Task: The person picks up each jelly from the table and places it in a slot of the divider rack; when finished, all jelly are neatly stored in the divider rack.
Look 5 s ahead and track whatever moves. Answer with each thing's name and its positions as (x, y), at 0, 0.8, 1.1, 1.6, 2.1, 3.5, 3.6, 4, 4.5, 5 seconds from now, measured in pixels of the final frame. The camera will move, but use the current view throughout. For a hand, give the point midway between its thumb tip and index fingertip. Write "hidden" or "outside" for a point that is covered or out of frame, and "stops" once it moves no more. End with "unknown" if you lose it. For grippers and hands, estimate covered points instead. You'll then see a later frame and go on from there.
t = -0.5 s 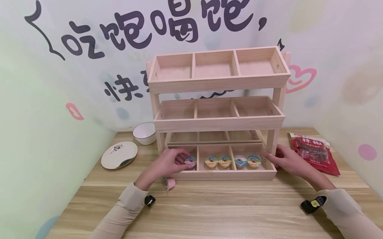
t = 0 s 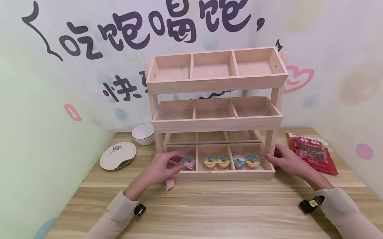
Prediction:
pink jelly cup: (168, 185) (169, 185) (173, 188) (173, 189) (180, 172) (176, 161) stops
left hand: (184, 163) (169, 180) (173, 185) (174, 189) (183, 172) (183, 165) (184, 165) (186, 164) (182, 163) (181, 163)

